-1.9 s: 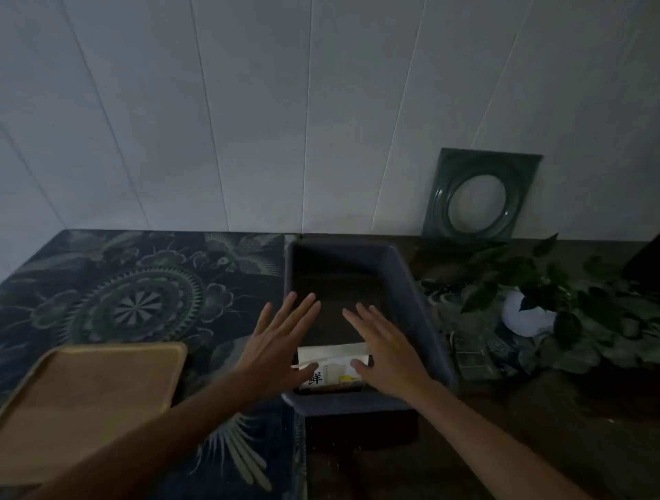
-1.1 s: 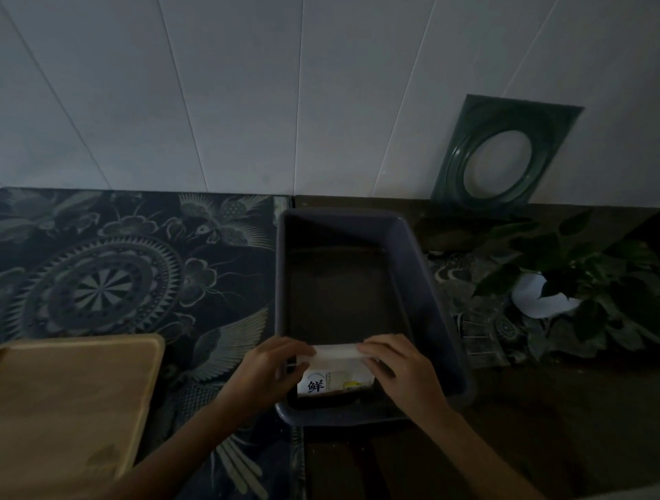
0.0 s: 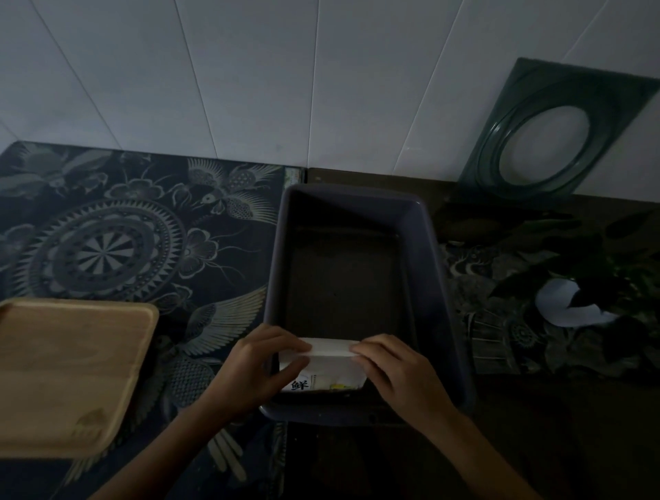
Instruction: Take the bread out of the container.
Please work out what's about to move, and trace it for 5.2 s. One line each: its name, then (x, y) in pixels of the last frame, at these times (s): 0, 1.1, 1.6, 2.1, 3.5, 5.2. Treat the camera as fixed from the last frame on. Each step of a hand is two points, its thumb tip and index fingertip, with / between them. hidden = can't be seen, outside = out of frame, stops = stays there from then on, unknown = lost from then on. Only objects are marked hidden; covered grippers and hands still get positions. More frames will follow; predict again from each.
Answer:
white paper bread bag: (324, 366) (314, 365) (323, 353) (323, 349) stops
left hand: (303, 364)/(308, 349) (314, 341)/(315, 344) (314, 322)/(317, 321) (311, 302)/(316, 300) (318, 311)/(323, 310) (309, 312)/(315, 304)
right hand: (360, 356)/(352, 347) (328, 367)/(330, 359) (326, 396)/(324, 388) (322, 423)/(325, 420) (308, 390)/(303, 324) (303, 356)/(303, 328)

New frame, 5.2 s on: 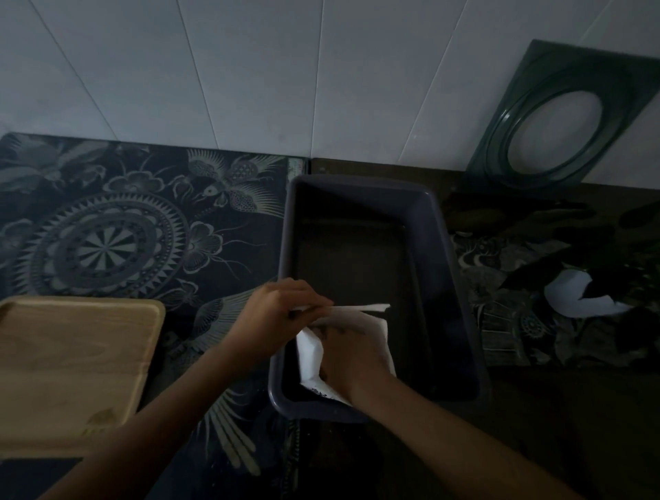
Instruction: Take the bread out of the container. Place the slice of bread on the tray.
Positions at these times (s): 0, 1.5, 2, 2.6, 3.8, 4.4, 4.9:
white paper bread bag: (340, 343) (338, 358) stops
slice of brown bread: hidden (365, 354) (347, 348) (285, 389) (9, 404) (48, 408) (55, 404)
left hand: (325, 309)/(331, 301) (320, 324)/(333, 272) (319, 348)/(323, 280) (253, 357)/(261, 311) (10, 384)/(33, 366) (51, 393)/(63, 384) (50, 391)/(66, 369)
right hand: (317, 353)/(316, 324) (367, 357)/(362, 283) (376, 334)/(376, 265) (319, 347)/(326, 305) (52, 374)/(74, 370) (86, 387)/(97, 386) (94, 386)/(111, 382)

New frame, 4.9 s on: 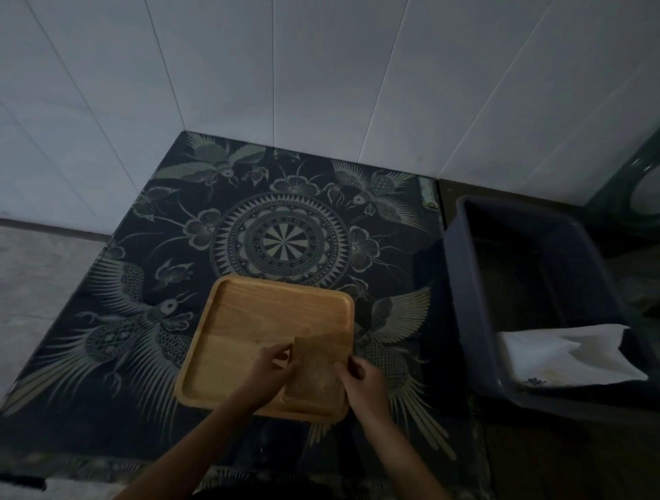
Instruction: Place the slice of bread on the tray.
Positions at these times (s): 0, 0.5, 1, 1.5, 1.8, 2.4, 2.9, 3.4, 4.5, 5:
slice of brown bread: (316, 371) (317, 370) (294, 365) (233, 358) (221, 365) stops
slice of brown bread: hidden hidden (301, 377) (301, 377) (301, 377) (301, 377) (301, 377) (314, 368) (270, 317) (238, 301)
left hand: (296, 361)/(298, 344) (293, 370)/(294, 339) (274, 359)/(276, 334) (211, 355)/(212, 335) (199, 361)/(199, 343) (198, 360)/(201, 348) (247, 343)/(247, 331) (297, 379)/(294, 353) (249, 320)/(252, 306) (219, 302)/(220, 291)
right hand: (335, 360)/(338, 359) (339, 367)/(348, 353) (321, 361)/(327, 350) (259, 350)/(267, 341) (244, 355)/(251, 347) (249, 359)/(250, 356) (303, 352)/(307, 344) (332, 367)/(344, 355) (295, 319)/(303, 314) (263, 300)/(273, 297)

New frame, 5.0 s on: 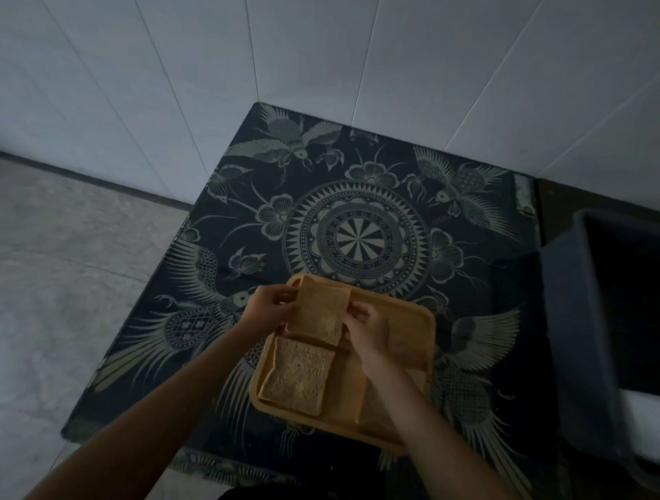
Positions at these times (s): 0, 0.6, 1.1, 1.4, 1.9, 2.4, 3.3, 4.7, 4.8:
slice of brown bread: (381, 405) (381, 405) (381, 405) (381, 405) (381, 405) (390, 402) (402, 364) (399, 336) (400, 336)
left hand: (295, 306)/(296, 293) (289, 308)/(296, 298) (288, 308)/(295, 294) (319, 327)/(320, 313) (365, 388)/(356, 367) (365, 398)/(370, 390) (376, 362)/(376, 348) (365, 348)/(365, 335) (363, 364)/(365, 349)
right hand: (340, 308)/(349, 304) (336, 315)/(341, 309) (347, 309)/(351, 305) (405, 328)/(403, 323) (423, 391)/(426, 383) (416, 405)/(417, 393) (431, 369)/(432, 358) (435, 359)/(437, 350) (430, 378)/(432, 368)

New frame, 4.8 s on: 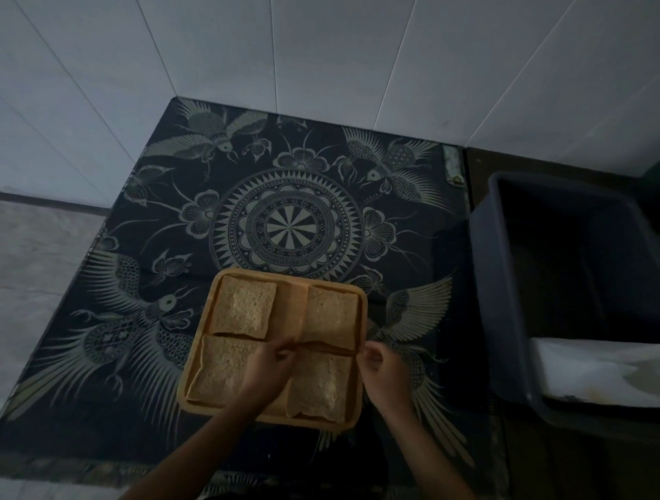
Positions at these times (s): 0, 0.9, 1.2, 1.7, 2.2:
left hand: (293, 350)/(296, 335) (256, 363)/(254, 343) (207, 380)/(201, 355) (205, 379)/(201, 359) (205, 381)/(201, 361)
right hand: (360, 354)/(363, 344) (324, 367)/(326, 355) (269, 377)/(274, 364) (251, 384)/(256, 368) (251, 384)/(258, 369)

